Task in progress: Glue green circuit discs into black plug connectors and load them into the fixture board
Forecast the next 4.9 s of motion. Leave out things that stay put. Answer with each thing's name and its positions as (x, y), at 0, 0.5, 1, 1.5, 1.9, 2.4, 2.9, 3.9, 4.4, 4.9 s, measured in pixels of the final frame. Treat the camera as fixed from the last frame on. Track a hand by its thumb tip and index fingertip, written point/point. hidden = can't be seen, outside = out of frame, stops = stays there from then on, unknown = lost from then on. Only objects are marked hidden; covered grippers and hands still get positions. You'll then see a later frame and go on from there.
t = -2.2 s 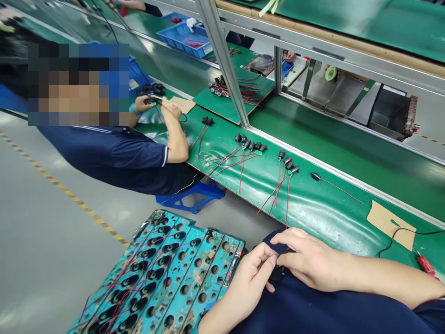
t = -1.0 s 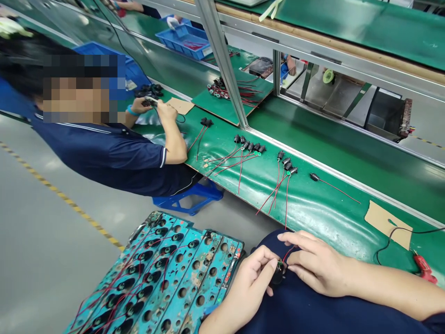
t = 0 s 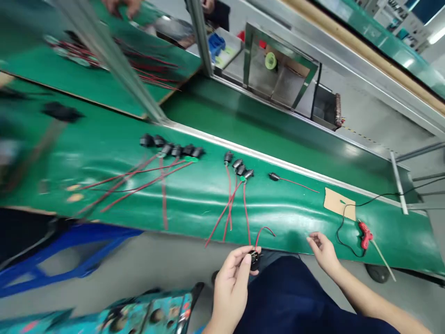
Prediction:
black plug connector with green disc and red wire: (254, 261) (282, 233) (318, 247) (322, 251) (317, 254) (313, 250) (314, 252) (317, 255) (313, 246) (314, 246)
left hand: (249, 255)/(251, 251) (280, 228)/(280, 226) (319, 245)/(314, 242) (322, 248)/(319, 250) (316, 248)/(314, 254) (314, 250)/(314, 256) (315, 252)/(315, 256) (315, 252)/(314, 257) (313, 248)/(313, 249) (315, 249)/(315, 250)
right hand: (308, 239)/(307, 240) (311, 233)/(310, 230) (322, 247)/(318, 247) (323, 245)/(322, 248) (322, 257)/(319, 259) (316, 253)/(316, 257) (318, 259)/(319, 262) (323, 259)/(323, 265) (311, 246)/(312, 254) (313, 249)/(313, 254)

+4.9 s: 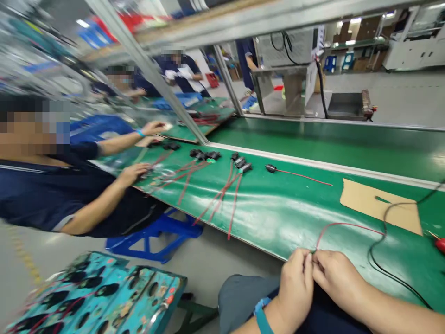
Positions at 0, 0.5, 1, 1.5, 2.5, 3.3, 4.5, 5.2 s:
red hot glue gun: (441, 245) (441, 245) (441, 245) (441, 245) (441, 245) outside (374, 250) (356, 247)
left hand: (308, 259)/(314, 265) (303, 257)/(308, 257) (306, 258)/(311, 259) (305, 256)/(309, 253) (307, 241)/(303, 247) (305, 233)/(306, 244) (312, 237)/(314, 248) (313, 239)/(316, 253)
right hand: (312, 263)/(314, 274) (317, 267)/(312, 270) (316, 269)/(314, 272) (315, 265)/(314, 271) (420, 267)/(411, 272) outside (379, 279)/(367, 277) (360, 276)/(341, 251)

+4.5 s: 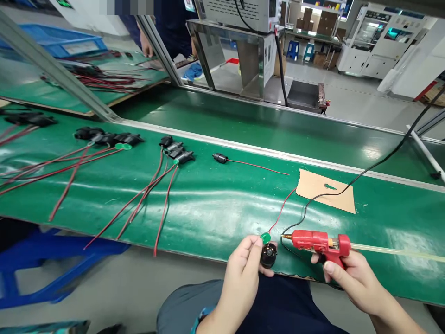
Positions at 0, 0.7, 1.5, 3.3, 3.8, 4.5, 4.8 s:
black plug connector with green disc and red wire: (268, 254) (271, 257) (272, 257) (257, 259) (250, 267) (246, 271) (250, 277)
red hot glue gun: (323, 248) (308, 252) (309, 253) (384, 228) stops
left hand: (265, 237)/(268, 247) (266, 240)/(270, 253) (267, 240)/(270, 255) (252, 245)/(255, 256) (245, 249)/(252, 262) (242, 253)/(247, 266) (247, 260)/(253, 270)
right hand: (326, 265)/(316, 265) (310, 267)/(294, 246) (314, 272)/(302, 256) (367, 229)/(360, 218) (267, 248)/(270, 254) (323, 193)/(320, 192) (258, 250)/(257, 260)

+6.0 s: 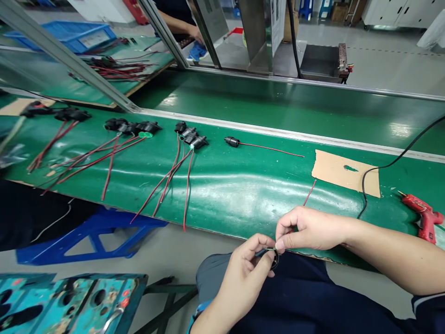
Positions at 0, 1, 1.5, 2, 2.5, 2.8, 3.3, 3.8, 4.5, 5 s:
black plug connector with green disc and red wire: (273, 257) (271, 250) (269, 249) (263, 249) (264, 250) (262, 245) (258, 242) (269, 251) (273, 243) (273, 242)
left hand: (277, 251)/(277, 251) (274, 251)/(279, 243) (272, 250)/(275, 244) (267, 248)/(270, 243) (269, 250)/(273, 243) (269, 243)/(272, 239) (262, 241)/(262, 226) (271, 251)/(257, 213) (278, 237)/(282, 233) (279, 237)/(281, 235)
right hand: (274, 254)/(281, 253) (286, 252)/(291, 262) (280, 253)/(284, 260) (280, 245)/(284, 255) (278, 254)/(284, 263) (274, 253)/(282, 260) (283, 272)/(276, 266) (267, 264)/(258, 251) (277, 247)/(269, 246) (277, 246)/(265, 239)

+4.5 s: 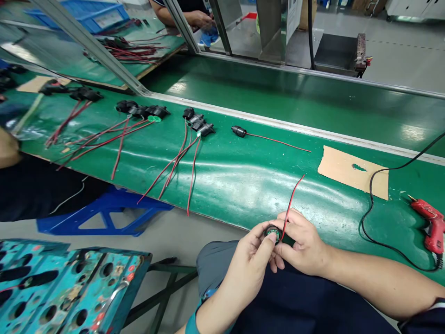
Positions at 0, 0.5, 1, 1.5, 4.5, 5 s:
black plug connector with green disc and red wire: (274, 236) (274, 234) (269, 231) (267, 226) (169, 132) (96, 232)
left hand: (280, 230)/(283, 227) (280, 230)/(282, 228) (275, 230)/(275, 222) (273, 222)/(274, 222) (179, 135)/(175, 131) (88, 223)/(120, 220)
right hand: (278, 240)/(270, 238) (278, 239)/(266, 230) (275, 234)/(266, 232) (276, 226)/(271, 226) unknown

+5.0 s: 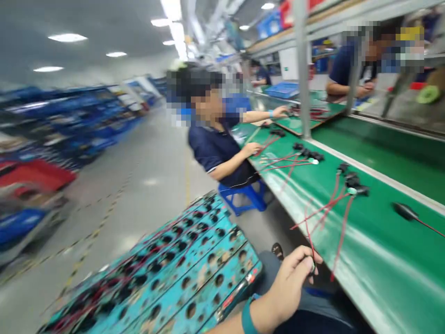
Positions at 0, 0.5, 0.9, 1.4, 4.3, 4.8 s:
black plug connector with green disc and red wire: (311, 266) (145, 321) (186, 261) (207, 245) hidden hidden
bunch of black connectors with red wires: (277, 133) (277, 133) (277, 133) (277, 133) (266, 134) (233, 158)
left hand: (313, 257)/(321, 263) (141, 314)/(157, 312) (192, 257)/(188, 254) (211, 244)/(209, 239) unknown

